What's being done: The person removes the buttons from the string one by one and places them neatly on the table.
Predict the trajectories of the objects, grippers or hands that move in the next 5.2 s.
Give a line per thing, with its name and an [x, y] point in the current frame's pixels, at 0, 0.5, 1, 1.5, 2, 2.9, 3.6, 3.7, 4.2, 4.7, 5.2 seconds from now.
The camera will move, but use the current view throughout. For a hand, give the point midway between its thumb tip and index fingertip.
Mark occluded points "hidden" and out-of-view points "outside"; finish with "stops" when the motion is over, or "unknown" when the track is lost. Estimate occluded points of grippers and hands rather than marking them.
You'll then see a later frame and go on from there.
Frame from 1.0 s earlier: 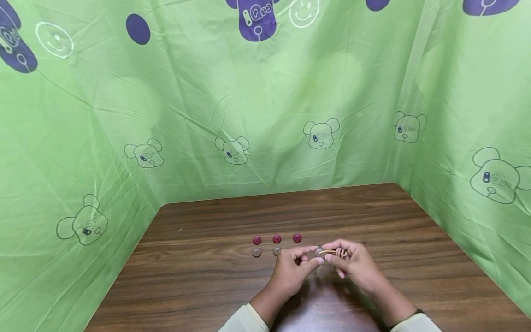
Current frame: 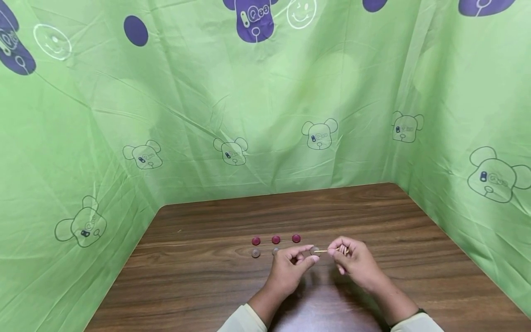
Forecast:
yellow string: [324, 251] [324, 247] [325, 242] [341, 237] [338, 240] [336, 241] [335, 241] [335, 241] [332, 243] [336, 253] [332, 253]
gray-brown button: [314, 250] [310, 248] [304, 246] [301, 246] [300, 247] stops
left hand: [316, 255] [312, 253] [306, 251] [302, 251] [300, 251] [300, 251] [300, 253] [300, 253] [299, 251] [300, 253] [304, 253]
right hand: [329, 255] [334, 248] [341, 242] [345, 238] [344, 240] [342, 241] [340, 241] [340, 241] [338, 242] [332, 240] [332, 245]

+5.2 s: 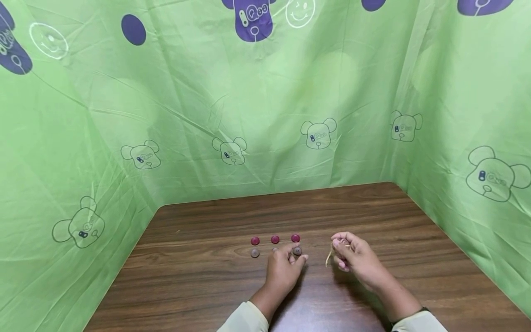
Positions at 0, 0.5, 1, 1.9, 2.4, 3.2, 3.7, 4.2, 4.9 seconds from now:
yellow string: [331, 253] [331, 255] [327, 255] [328, 259] [326, 260] [327, 257] [325, 258] [319, 257] [313, 254]
light pink button: hidden [335, 241] [327, 246] [316, 259] [315, 260] [315, 261] [313, 262] [304, 260] [287, 257]
left hand: [303, 253] [310, 261] [311, 260] [316, 262] [316, 263] [316, 264] [314, 265] [304, 264] [287, 261]
right hand: [332, 244] [333, 244] [325, 248] [318, 263] [317, 263] [319, 261] [320, 263] [322, 260] [323, 258]

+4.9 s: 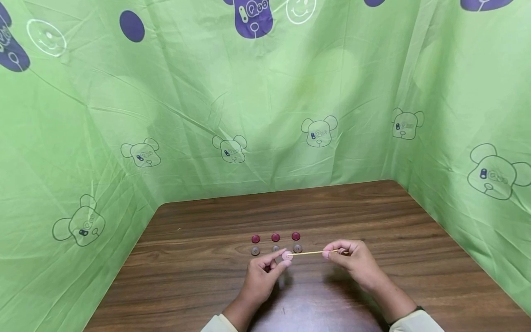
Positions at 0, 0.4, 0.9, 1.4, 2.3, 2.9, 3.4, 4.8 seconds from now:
yellow string: [314, 253] [310, 251] [320, 256] [320, 257] [320, 255] [322, 253] [328, 257] [324, 257]
light pink button: [287, 255] [278, 255] [268, 253] [258, 255] [254, 261] stops
left hand: [287, 260] [278, 258] [268, 258] [258, 258] [255, 265] stops

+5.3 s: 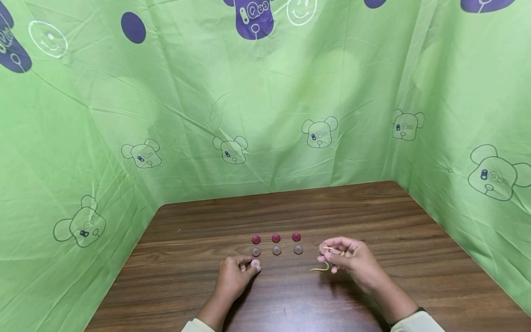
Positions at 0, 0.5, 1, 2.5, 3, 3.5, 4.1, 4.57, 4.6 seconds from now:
light pink button: [324, 249] [322, 248] [322, 247] [321, 249] [318, 253] [317, 257] [315, 259] stops
left hand: [255, 267] [254, 267] [255, 265] [296, 258] [306, 257] [314, 259] [315, 263] stops
right hand: [323, 253] [322, 254] [322, 253] [320, 254] [318, 258] [318, 261] stops

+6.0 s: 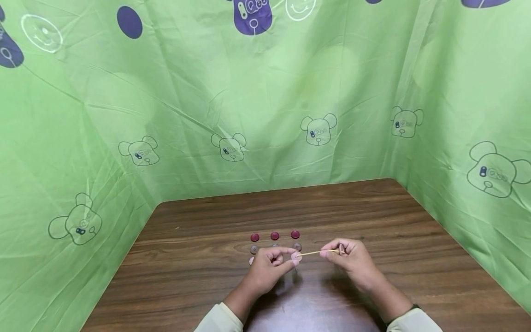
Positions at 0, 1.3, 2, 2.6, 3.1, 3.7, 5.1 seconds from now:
yellow string: [315, 253] [315, 246] [332, 245] [332, 245] [331, 245] [330, 245] [334, 251]
light pink button: [296, 256] [284, 258] [279, 258] [276, 258] stops
left hand: [298, 260] [286, 262] [280, 262] stops
right hand: [321, 256] [334, 243] [334, 240] [335, 241] [334, 241] [333, 242] [327, 248]

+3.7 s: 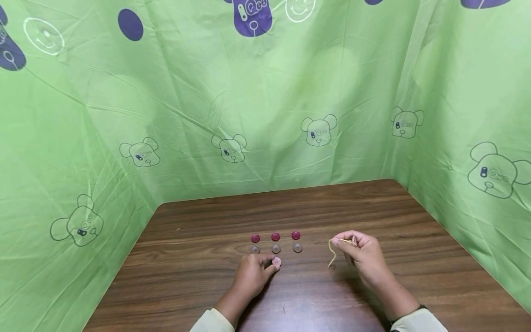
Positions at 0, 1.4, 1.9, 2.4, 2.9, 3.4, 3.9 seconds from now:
yellow string: [330, 246] [335, 252] [332, 257] [332, 257] stops
light pink button: hidden hidden [340, 240] [337, 240] [333, 239] [330, 240] [326, 244]
right hand: [334, 243] [328, 249] [331, 242] [329, 239] [331, 242] [326, 244] [324, 248]

